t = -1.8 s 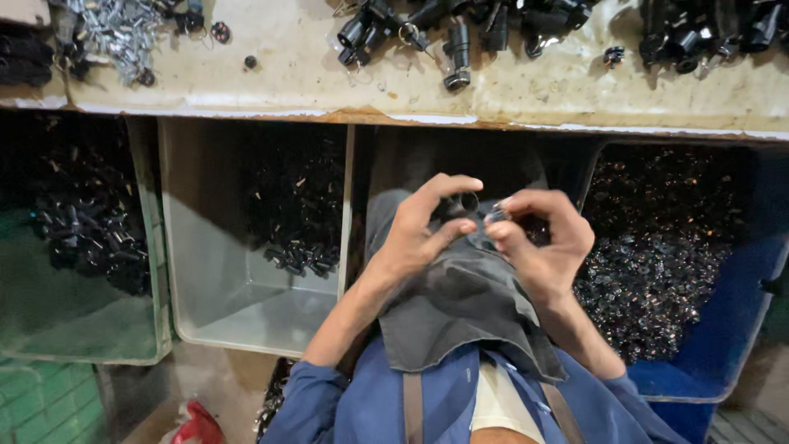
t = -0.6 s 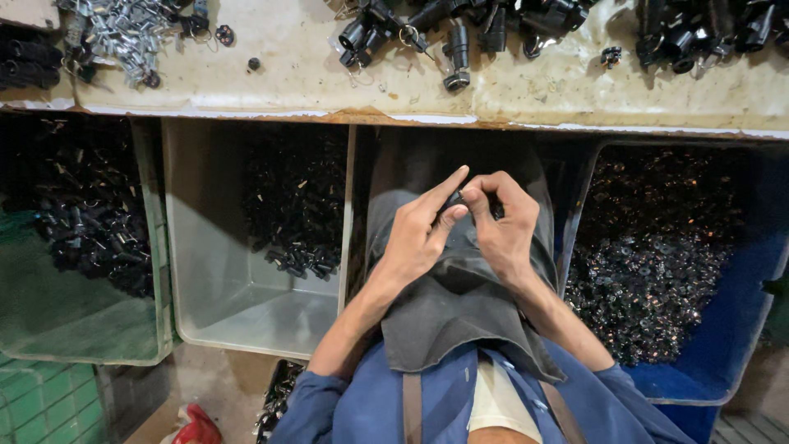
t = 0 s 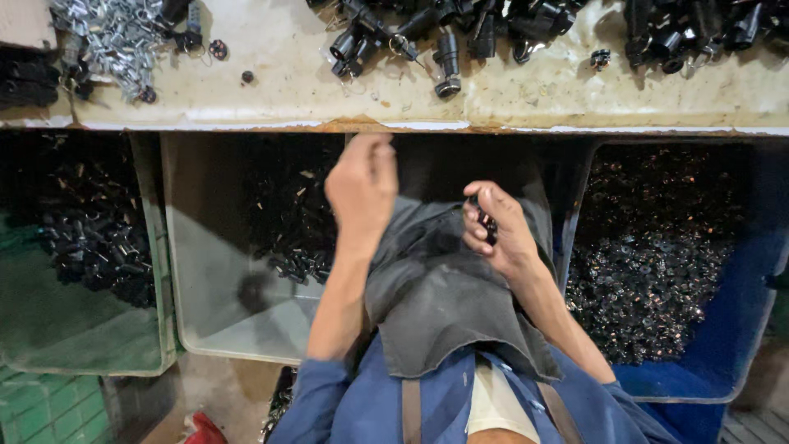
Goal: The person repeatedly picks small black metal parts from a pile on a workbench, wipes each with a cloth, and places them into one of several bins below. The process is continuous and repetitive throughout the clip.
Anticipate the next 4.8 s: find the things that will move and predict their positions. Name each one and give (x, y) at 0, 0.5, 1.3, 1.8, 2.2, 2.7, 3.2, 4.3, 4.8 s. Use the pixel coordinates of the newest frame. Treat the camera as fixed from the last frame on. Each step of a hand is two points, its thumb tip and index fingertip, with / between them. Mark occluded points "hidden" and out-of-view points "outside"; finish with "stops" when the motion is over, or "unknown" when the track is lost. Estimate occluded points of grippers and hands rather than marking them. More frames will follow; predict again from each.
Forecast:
black lock housing: (448, 60) (438, 126) (460, 215) (455, 209) (441, 212) hidden hidden hidden hidden
black lock housing: (345, 43) (345, 43) (345, 43) (345, 43) (345, 43) (345, 43) (345, 43) (446, 198) (455, 216)
handful of small black switch caps: (486, 222) (513, 214) (502, 217) (492, 208) (477, 204) (476, 213) (478, 205) (511, 216) (501, 229)
left hand: (382, 151)/(381, 145) (447, 144)/(439, 113) (475, 221)/(477, 175) (469, 215)/(468, 175) (454, 215)/(452, 182) (364, 196)/(375, 206) (352, 74)/(324, 50) (467, 206)/(456, 177) (467, 222)/(472, 179)
right hand: (485, 191)/(468, 191) (522, 188)/(513, 181) (475, 202)/(478, 203) (467, 194)/(473, 196) (452, 193)/(455, 198) (478, 190)/(461, 186) (479, 195)/(471, 174) (519, 199)/(510, 190) (473, 210)/(475, 205)

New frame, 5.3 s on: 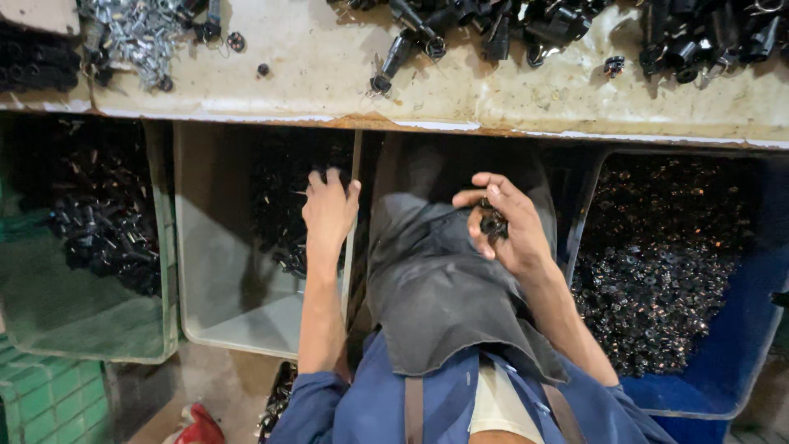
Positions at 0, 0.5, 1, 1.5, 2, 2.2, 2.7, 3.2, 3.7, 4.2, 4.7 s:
black lock housing: (396, 58) (389, 72) (478, 200) hidden hidden hidden hidden hidden hidden hidden hidden
black lock housing: (413, 22) (413, 22) (413, 22) (413, 22) (413, 22) (426, 80) (453, 198) (473, 212) hidden hidden hidden
black lock housing: hidden hidden hidden hidden hidden hidden (431, 26) (431, 26) (431, 26) (444, 110) (457, 186)
handful of small black switch caps: (492, 222) (500, 215) (507, 213) (494, 222) (499, 209) (494, 205) (534, 181) (525, 230) (508, 204) (506, 192) (522, 192)
left hand: (355, 174)/(342, 172) (405, 68)/(382, 43) (476, 215)/(478, 177) (444, 206)/(444, 198) (397, 93)/(380, 71) outside (465, 209)/(462, 165) (482, 224)/(497, 171) (369, 173)/(375, 179) (433, 42)/(432, 7) (470, 199)/(475, 174)
right hand: (494, 188)/(477, 183) (501, 192)/(483, 186) (494, 207)/(502, 193) (485, 195)/(477, 188) (505, 189)/(488, 175) (491, 203)/(488, 179) (540, 179)/(539, 161) (494, 208)/(492, 199) (507, 202)/(506, 174) (525, 188)/(510, 175) (535, 188)/(525, 174)

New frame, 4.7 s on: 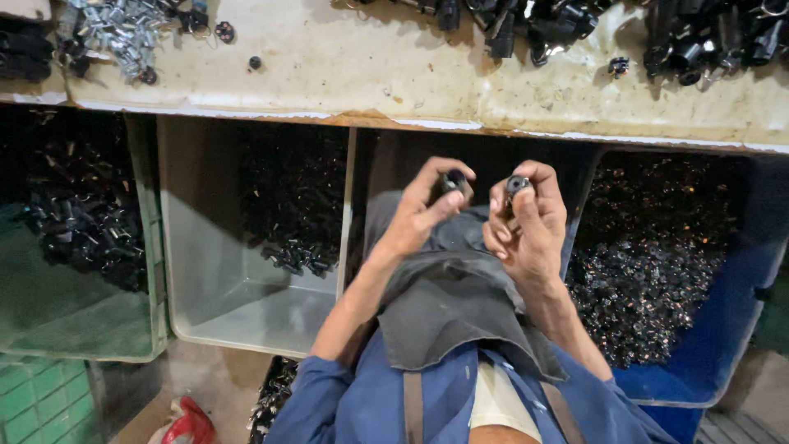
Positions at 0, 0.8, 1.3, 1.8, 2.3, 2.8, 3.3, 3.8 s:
black lock housing: (452, 185) (478, 214) hidden hidden hidden hidden hidden hidden
black lock housing: hidden hidden hidden hidden (432, 110) (472, 190) (458, 192) (454, 192)
handful of small black switch caps: (515, 191) (522, 227) (497, 198) (501, 190) (486, 185) (490, 191) (469, 187) (462, 188)
left hand: (465, 197)/(470, 172) (480, 225)/(498, 175) (399, 171)/(406, 182) (405, 54)/(422, 4) (432, 104)/(442, 78) (462, 202)/(477, 166) (462, 203)/(462, 164) (461, 202)/(456, 165)
right hand: (528, 187)/(519, 173) (493, 209)/(495, 206) (504, 187)/(496, 168) (501, 195)/(496, 176) (490, 194)/(492, 168) (480, 189)/(491, 176) (468, 181)/(469, 180) (466, 180)/(468, 184)

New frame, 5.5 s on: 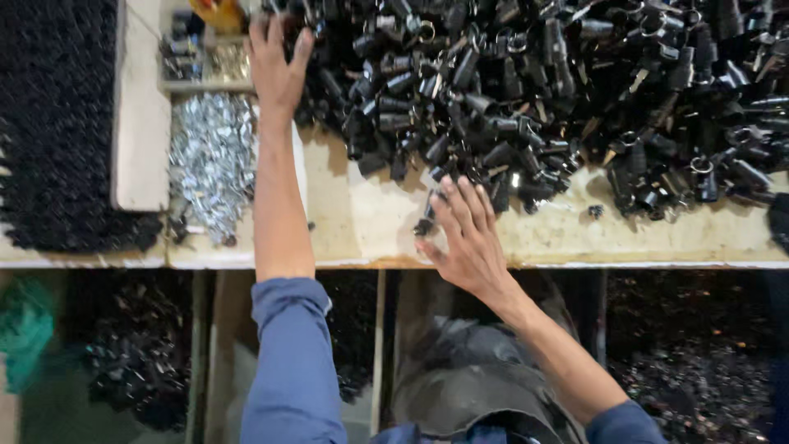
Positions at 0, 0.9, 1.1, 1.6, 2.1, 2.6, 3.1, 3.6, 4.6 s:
black lock housing: hidden hidden hidden (376, 248) (461, 306) (511, 318) (468, 309) (474, 295) (490, 315)
pile of black lock housings: (444, 86) (460, 104) (483, 102) (487, 185) stops
left hand: (326, 0)/outside (400, 124)/(386, 111) (430, 121)/(415, 103) (381, 247)/(390, 257) (457, 322)/(450, 288) (502, 337)/(503, 298) (482, 326)/(475, 298) (487, 314)/(480, 286) (502, 332)/(501, 299)
right hand: (419, 239)/(436, 196) (434, 212)/(418, 165) (450, 196)/(448, 156) (614, 280)/(634, 268) (577, 319)/(578, 311) (587, 306)/(584, 322) (608, 302)/(608, 283) (627, 292)/(618, 288) (540, 322)/(531, 309)

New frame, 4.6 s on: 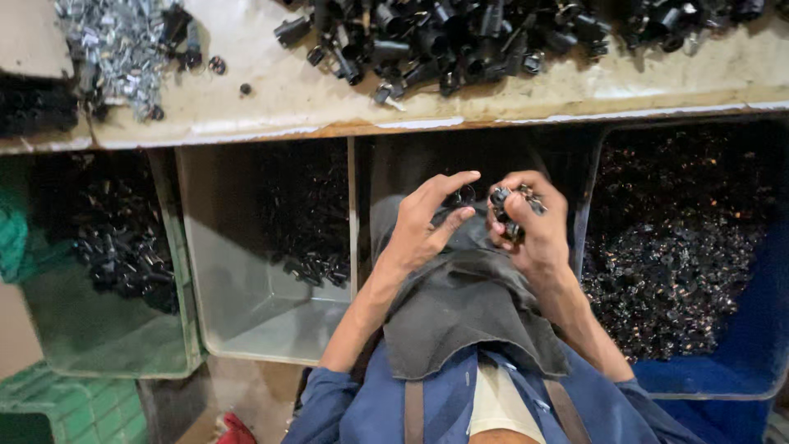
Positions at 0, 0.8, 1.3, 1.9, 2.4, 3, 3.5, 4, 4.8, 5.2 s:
black lock housing: (419, 74) (419, 74) (414, 84) (451, 189) (444, 193) (448, 211) (437, 206) hidden hidden hidden
black lock housing: (391, 51) (391, 51) (391, 51) (391, 51) (391, 51) (391, 51) (391, 51) (415, 122) (446, 212) hidden
handful of small black switch caps: (513, 211) (491, 223) (497, 213) (493, 211) (509, 213) (488, 213) (478, 204) (497, 196) (501, 218) (486, 217)
left hand: (472, 214)/(471, 177) (356, 181)/(349, 172) (426, 88)/(411, 67) (466, 196)/(457, 167) (462, 200)/(453, 173) (460, 217)/(452, 171) (447, 205)/(444, 181) (389, 83)/(377, 42) (466, 219)/(466, 176) (435, 206)/(441, 198)
right hand: (513, 198)/(505, 187) (497, 191)/(475, 194) (503, 191)/(488, 184) (483, 195)/(484, 182) (495, 197)/(488, 183) (463, 206)/(463, 203) (451, 194)/(451, 194) (481, 172)/(469, 168) (465, 208)/(465, 200) (457, 198)/(451, 197)

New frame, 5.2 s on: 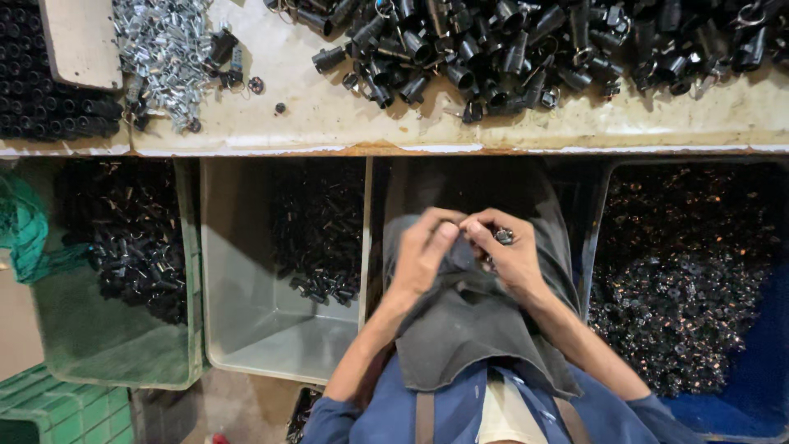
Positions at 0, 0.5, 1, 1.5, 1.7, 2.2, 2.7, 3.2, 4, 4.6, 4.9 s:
black lock housing: (459, 75) (459, 75) (441, 80) (451, 225) (462, 234) (466, 235) hidden hidden hidden hidden hidden
black lock housing: (414, 88) (414, 88) (414, 88) (414, 88) (414, 88) (414, 88) (414, 88) (384, 116) (466, 229) (457, 229) hidden
handful of small black switch caps: (498, 243) (483, 253) (508, 224) (514, 243) (508, 254) (509, 249) (496, 252) (529, 236) (513, 236) (511, 238) (512, 249)
left hand: (449, 230)/(455, 223) (429, 120)/(444, 77) (457, 94)/(440, 54) (465, 234)/(459, 206) (469, 242)/(470, 208) (478, 244)/(480, 201) (388, 174)/(388, 164) (398, 131)/(385, 107) (484, 245)/(493, 190) (468, 237)/(469, 215) (370, 194)/(368, 186)
right hand: (470, 224)/(464, 223) (471, 241)/(458, 234) (492, 216)/(491, 191) (498, 232)/(492, 214) (479, 242)/(486, 228) (487, 228)/(485, 225) (479, 232)/(469, 227) (516, 217)/(519, 203) (482, 234)/(489, 217) (480, 228)/(475, 224) (509, 210)/(491, 202)

